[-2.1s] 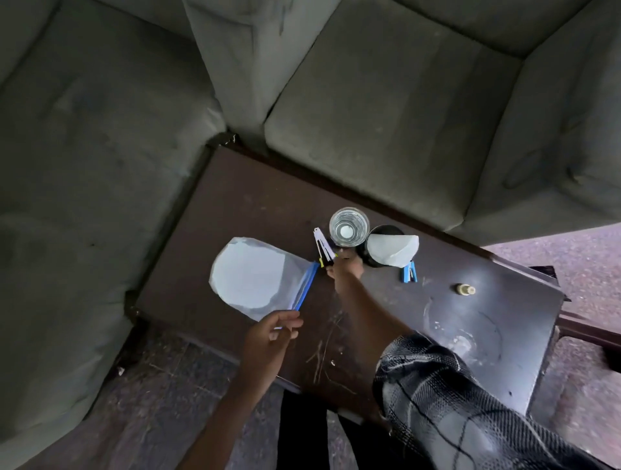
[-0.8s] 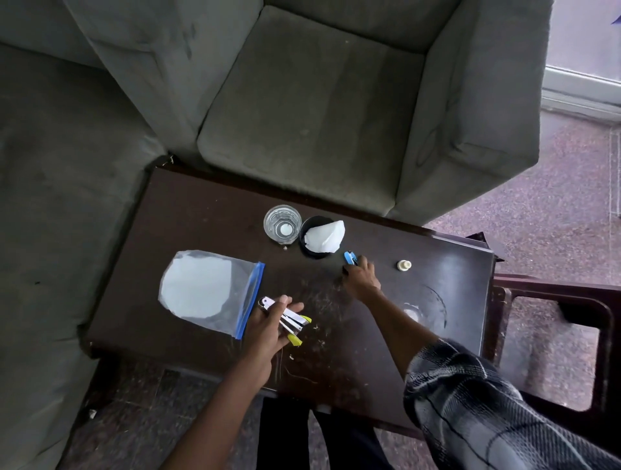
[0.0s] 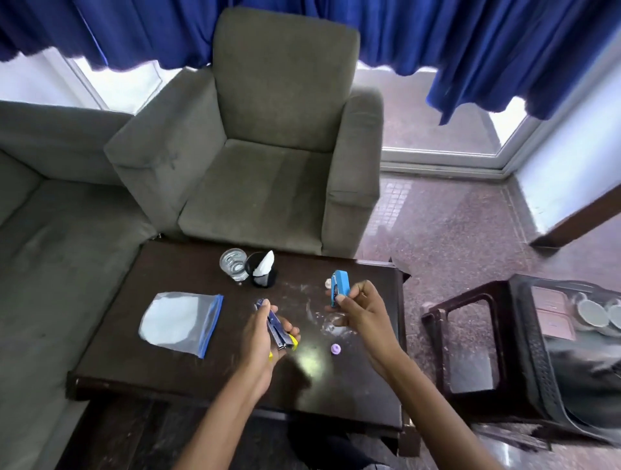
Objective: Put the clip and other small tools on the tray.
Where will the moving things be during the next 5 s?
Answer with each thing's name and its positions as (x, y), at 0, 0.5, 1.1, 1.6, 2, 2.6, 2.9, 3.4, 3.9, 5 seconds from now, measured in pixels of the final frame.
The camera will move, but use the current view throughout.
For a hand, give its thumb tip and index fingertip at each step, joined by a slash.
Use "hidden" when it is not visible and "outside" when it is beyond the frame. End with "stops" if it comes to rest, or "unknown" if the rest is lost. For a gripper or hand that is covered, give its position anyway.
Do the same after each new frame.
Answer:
white stapler with yellow tips: (278, 329) (410, 437) outside outside outside outside outside outside (596, 345) hidden
small blue stapler: (340, 288) (478, 417) outside outside (581, 346) stops
left hand: (269, 301)/(280, 311) (395, 395)/(423, 409) outside outside outside outside outside outside outside (604, 327)/(612, 320)
right hand: (339, 299)/(352, 299) (491, 436)/(477, 403) outside outside (600, 347)/(587, 347) outside outside outside (599, 341)/(602, 339) outside

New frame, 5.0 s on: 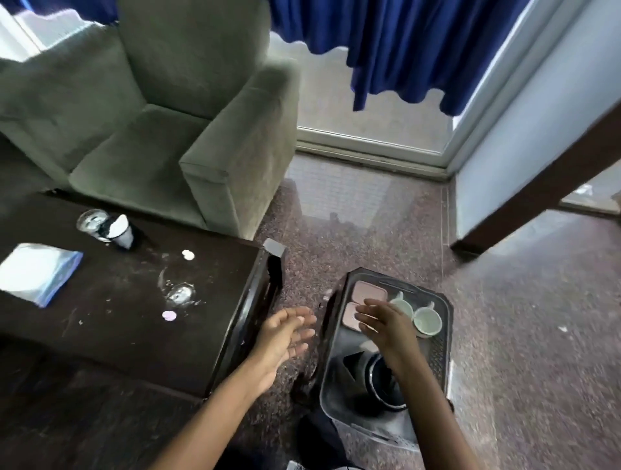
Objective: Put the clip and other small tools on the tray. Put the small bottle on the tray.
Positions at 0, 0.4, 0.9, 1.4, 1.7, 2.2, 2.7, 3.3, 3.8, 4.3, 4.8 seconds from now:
small purple bottle: (169, 315) (169, 315) (169, 315) (166, 315) (166, 315) (95, 245) (102, 246) (84, 242) (38, 230) (87, 296) (207, 397)
small cream bottle with yellow and red base: (188, 255) (188, 255) (188, 255) (188, 255) (188, 255) (188, 255) (185, 255) (142, 258) (38, 259) (61, 326) outside
left hand: (302, 318)/(312, 312) (116, 361)/(127, 348) outside (32, 276)/(38, 270) (49, 287)/(58, 282) (82, 241)/(76, 242) (86, 236)/(89, 234) (62, 232)/(68, 228) outside/(2, 214) (19, 306)/(43, 291) (155, 465)/(181, 425)
right hand: (371, 307)/(364, 302) (195, 348)/(181, 346) (92, 356)/(76, 358) (156, 309)/(146, 310) (152, 309)/(147, 304) (72, 226)/(69, 225) (170, 257)/(178, 251) (135, 249)/(130, 255) (21, 243)/(7, 252) (46, 316)/(19, 334) outside

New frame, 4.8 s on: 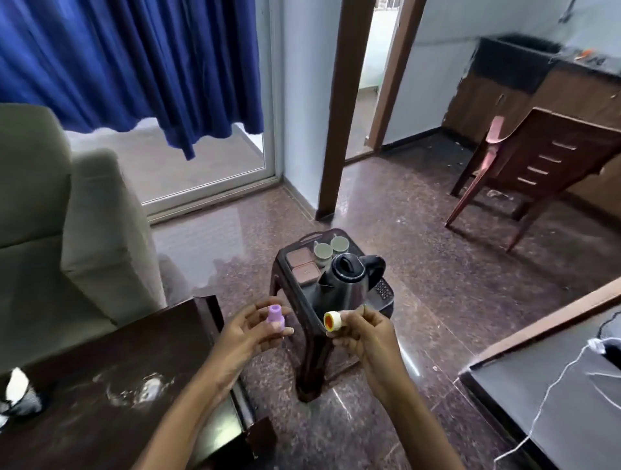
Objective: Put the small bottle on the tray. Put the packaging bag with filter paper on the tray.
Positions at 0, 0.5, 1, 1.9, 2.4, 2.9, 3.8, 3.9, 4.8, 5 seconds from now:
small purple bottle: (276, 316) (323, 252) (319, 228) (327, 230) (338, 235) (352, 249) hidden hidden hidden hidden
small cream bottle with yellow and red base: (335, 321) (371, 269) (369, 245) (343, 264) (344, 257) (345, 250) (345, 250) hidden hidden hidden
left hand: (289, 324)/(284, 303) (327, 258)/(327, 246) (325, 234)/(321, 226) (330, 239)/(327, 229) (342, 238)/(337, 238) (333, 249)/(337, 237) (315, 247)/(319, 236) (311, 249)/(315, 239) outside outside
right hand: (340, 314)/(352, 324) (377, 265)/(374, 261) (375, 241)/(370, 236) (343, 262)/(342, 262) (336, 241)/(338, 235) (353, 248)/(353, 252) (342, 231)/(338, 229) (326, 234)/(325, 230) outside outside

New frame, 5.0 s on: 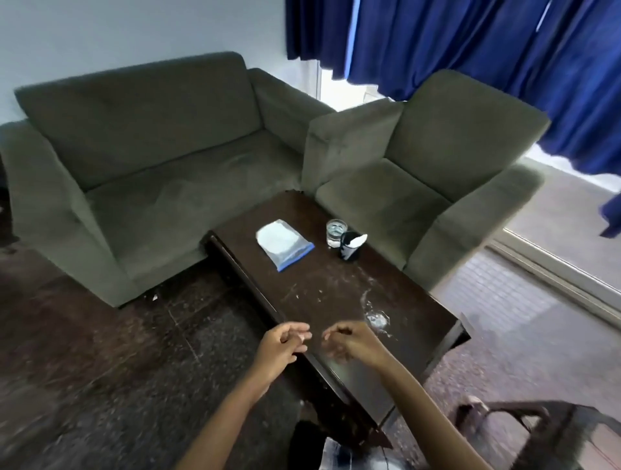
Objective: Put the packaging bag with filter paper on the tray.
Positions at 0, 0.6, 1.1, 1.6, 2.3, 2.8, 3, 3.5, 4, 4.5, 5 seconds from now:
clear blue-zip bag with white filter paper: (283, 243) (283, 243) (283, 243) (287, 231) (313, 182) (315, 186) (316, 180) (329, 164) (333, 161) (341, 163) (334, 161)
left hand: (301, 333)/(312, 329) (250, 218)/(255, 215) (229, 200)/(235, 198) (225, 180)/(230, 176) (307, 158)/(318, 151) (304, 148)/(316, 156) (303, 139)/(316, 148) (308, 125)/(321, 133) (318, 128)/(324, 117) (319, 138)/(324, 128) (318, 121)/(318, 121)
right hand: (330, 338)/(324, 339) (288, 247)/(284, 246) (293, 253)/(289, 250) (287, 224)/(285, 222) (323, 157)/(328, 156) (349, 145)/(352, 133) (356, 129)/(360, 123) (338, 142)/(342, 142) (331, 140)/(374, 129) (351, 157)/(362, 133) (354, 142)/(365, 135)

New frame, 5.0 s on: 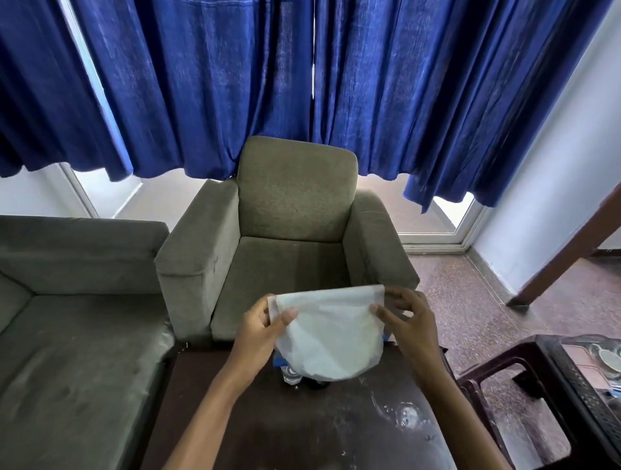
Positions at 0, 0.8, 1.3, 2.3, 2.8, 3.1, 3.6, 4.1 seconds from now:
clear blue-zip bag with white filter paper: (329, 331) (338, 328) (362, 341) outside outside outside outside outside
left hand: (298, 308)/(296, 307) (306, 306)/(315, 307) (335, 304)/(337, 333) outside outside outside outside outside
right hand: (370, 306)/(377, 290) (351, 322)/(346, 316) (398, 321)/(379, 326) outside outside outside outside outside

